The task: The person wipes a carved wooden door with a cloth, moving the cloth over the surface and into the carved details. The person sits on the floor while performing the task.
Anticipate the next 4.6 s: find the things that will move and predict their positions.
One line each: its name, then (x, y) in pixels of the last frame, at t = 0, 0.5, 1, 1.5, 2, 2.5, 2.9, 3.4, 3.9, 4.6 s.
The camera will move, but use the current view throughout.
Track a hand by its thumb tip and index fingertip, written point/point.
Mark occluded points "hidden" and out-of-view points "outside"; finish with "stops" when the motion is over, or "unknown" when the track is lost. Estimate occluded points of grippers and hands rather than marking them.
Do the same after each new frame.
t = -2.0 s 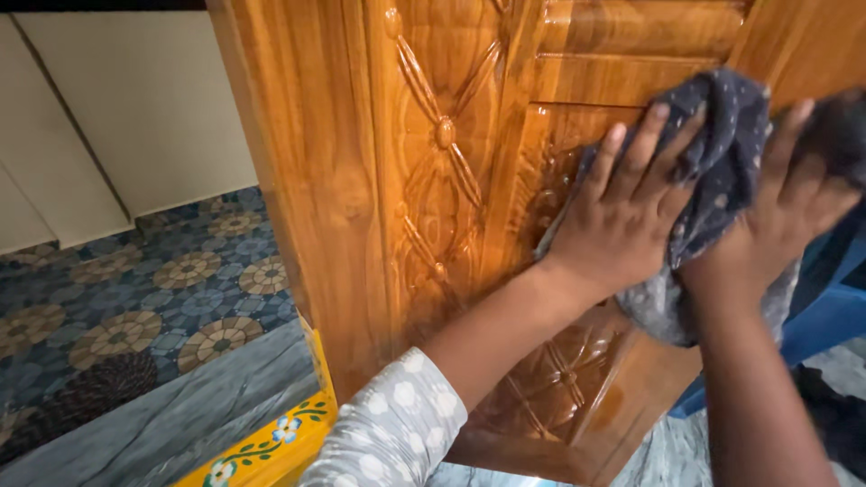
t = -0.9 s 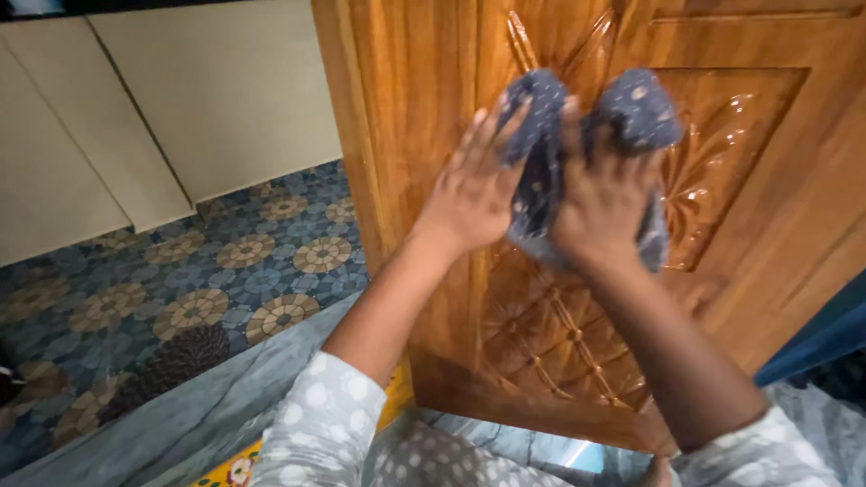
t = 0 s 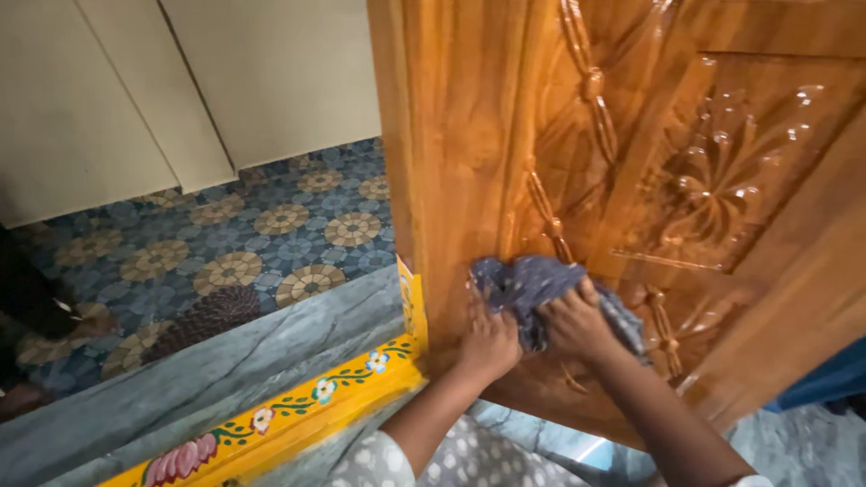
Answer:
dark blue dotted cloth: (541, 291) (777, 338) (712, 364) (542, 311) (472, 339) (615, 350) (758, 360) (627, 271) (578, 284) (602, 400)
left hand: (510, 327)/(502, 307) (724, 352)/(764, 322) (644, 371)/(675, 347) (490, 317)/(497, 285) (458, 344)/(432, 312) (582, 361)/(588, 332) (720, 397)/(764, 389) (554, 258)/(548, 200) (523, 298)/(480, 258) (558, 383)/(552, 343)
right hand: (552, 325)/(542, 299) (797, 336)/(859, 298) (696, 380)/(738, 349) (545, 323)/(544, 289) (457, 371)/(457, 333) (726, 361)/(703, 321) (787, 363)/(838, 362) (624, 263)/(730, 239) (595, 270)/(609, 230) (627, 403)/(616, 383)

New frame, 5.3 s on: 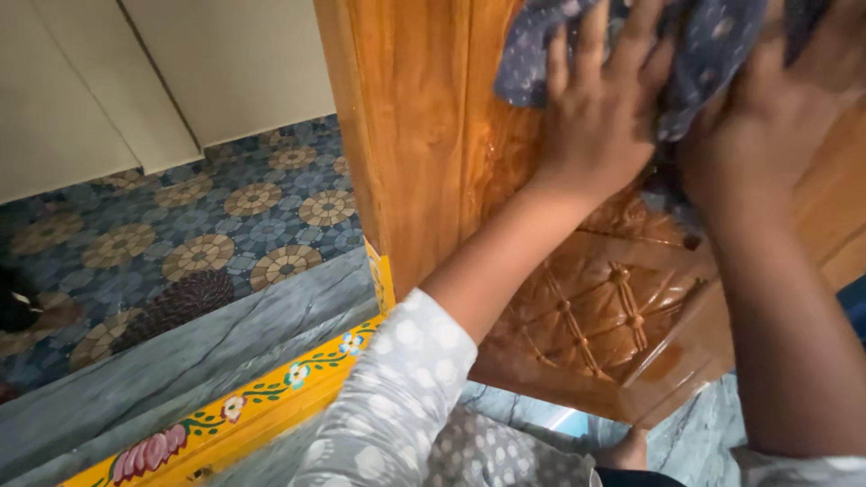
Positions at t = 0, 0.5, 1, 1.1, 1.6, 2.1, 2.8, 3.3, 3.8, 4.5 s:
dark blue dotted cloth: (690, 61) (659, 138) (615, 259) (617, 263) (702, 289) (531, 135) (679, 222) (676, 84) (621, 196) (624, 301)
left hand: (653, 79)/(683, 19) (619, 181)/(624, 148) (591, 278)/(603, 252) (591, 293)/(599, 272) (536, 205)/(534, 179) (476, 143)/(457, 119) (498, 168)/(505, 110) (650, 116)/(682, 38) (590, 239)/(595, 203) (576, 269)/(580, 247)
right hand: (731, 72)/outside (665, 180)/(756, 128) (619, 266)/(671, 231) (618, 273)/(666, 237) (561, 221)/(553, 199) (497, 178)/(493, 156) (494, 140)/(505, 123) (734, 84)/(759, 28) (627, 209)/(696, 160) (670, 291)/(690, 280)

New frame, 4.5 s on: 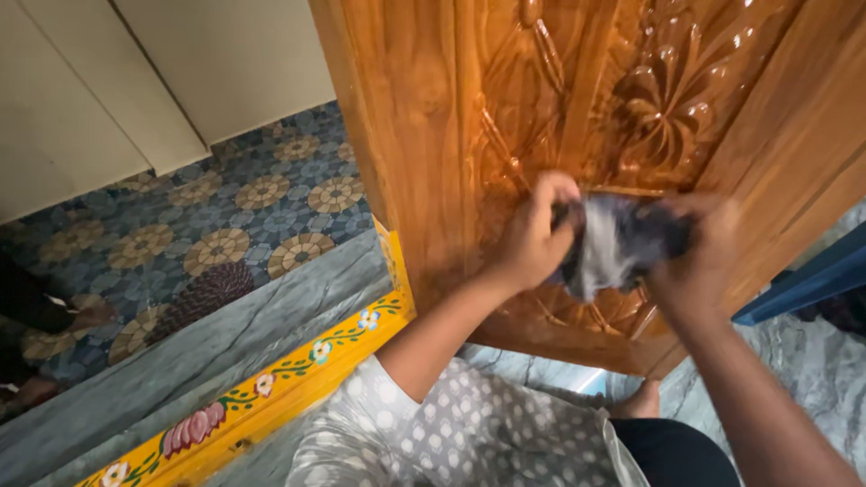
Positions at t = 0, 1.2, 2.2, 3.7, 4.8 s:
dark blue dotted cloth: (616, 241) (738, 207) (530, 46) (619, 63) (685, 110)
left hand: (570, 217)/(571, 194) (690, 242)/(725, 210) (508, 66)/(477, 1) (627, 5)/outside (667, 140)/(659, 72)
right hand: (658, 229)/(673, 214) (719, 219)/(779, 193) (520, 53)/outside (669, 9)/outside (696, 133)/(811, 75)

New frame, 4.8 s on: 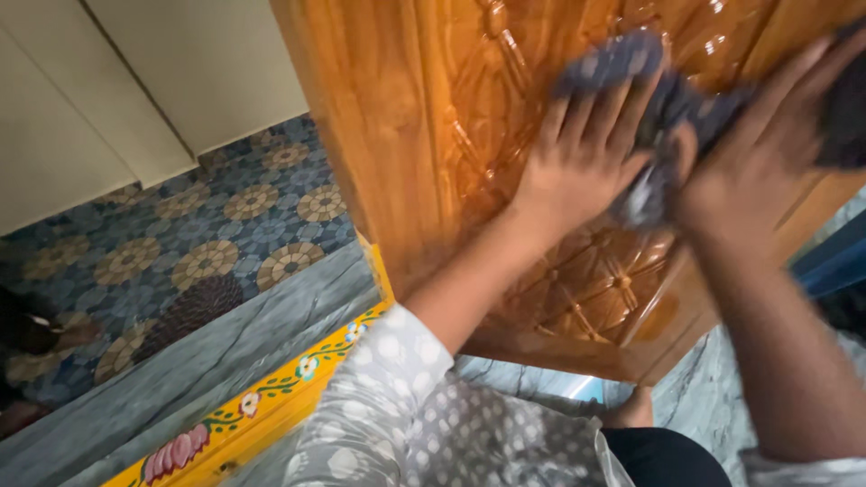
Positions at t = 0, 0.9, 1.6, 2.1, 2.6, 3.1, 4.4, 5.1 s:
dark blue dotted cloth: (670, 122) (753, 165) (670, 277) (706, 226) (671, 129) (641, 69) (631, 3) (665, 99)
left hand: (652, 153)/(641, 83) (702, 199)/(706, 140) (647, 295)/(653, 247) (532, 284)/(543, 218) (514, 165)/(495, 87) (609, 139)/(593, 52) (548, 12)/outside (571, 80)/(549, 8)
right hand: (683, 146)/(802, 86) (726, 179)/outside (662, 292)/(693, 250) (778, 202)/(778, 186) (654, 110)/(685, 87) (543, 82)/(577, 17) (643, 28)/outside (588, 95)/(689, 11)

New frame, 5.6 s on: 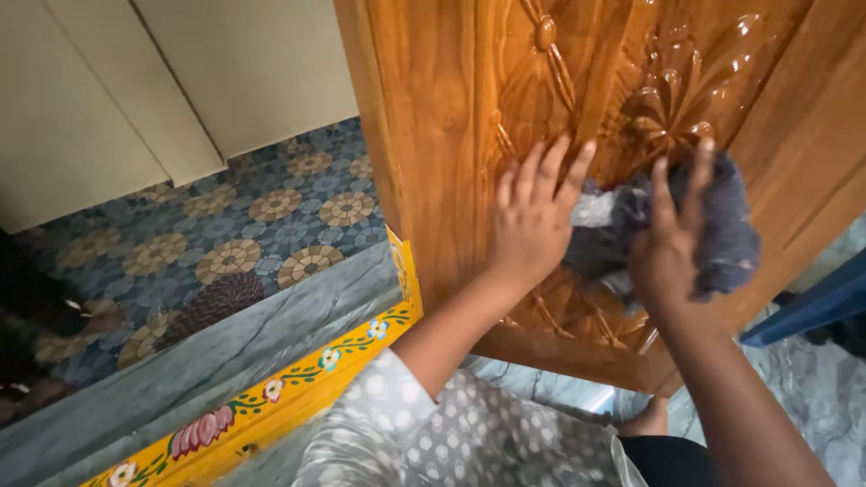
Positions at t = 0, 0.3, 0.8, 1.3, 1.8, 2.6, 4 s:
dark blue dotted cloth: (649, 227) (612, 281) (632, 84) (634, 90) (614, 166) (817, 90) (796, 222)
left hand: (563, 198)/(585, 144) (581, 198)/(586, 164) (639, 54)/outside (634, 90)/(616, 28) (608, 190)/(592, 141) (824, 34)/outside (776, 254)/(806, 212)
right hand: (652, 225)/(658, 159) (649, 223)/(643, 206) (674, 23)/outside (665, 63)/outside (632, 171)/(691, 119) outside (811, 222)/outside

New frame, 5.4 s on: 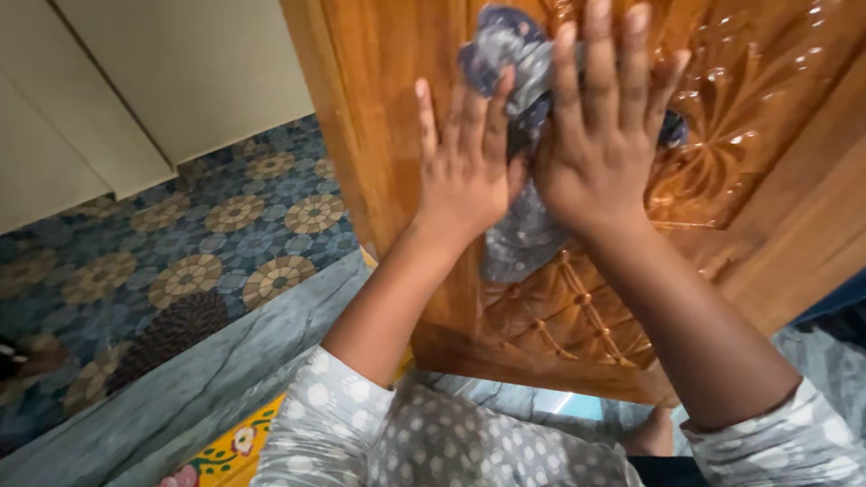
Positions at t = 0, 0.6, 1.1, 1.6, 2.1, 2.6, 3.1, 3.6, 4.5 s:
dark blue dotted cloth: (534, 135) (451, 268) (574, 259) (720, 293) (639, 281) (447, 266) (486, 289) (597, 336) (695, 129)
left hand: (525, 151)/(500, 81) (443, 271)/(405, 241) (566, 273)/(556, 228) (697, 326)/(720, 289) (623, 296)/(636, 259) (450, 271)/(423, 249) (493, 307)/(463, 290) (569, 321)/(566, 305) outside
right hand: (575, 102)/(568, 21) (435, 269)/(403, 235) (595, 259)/(580, 232) (721, 309)/(741, 286) (655, 285)/(676, 251) (434, 284)/(419, 244) (502, 307)/(488, 276) (633, 348)/(617, 304) outside

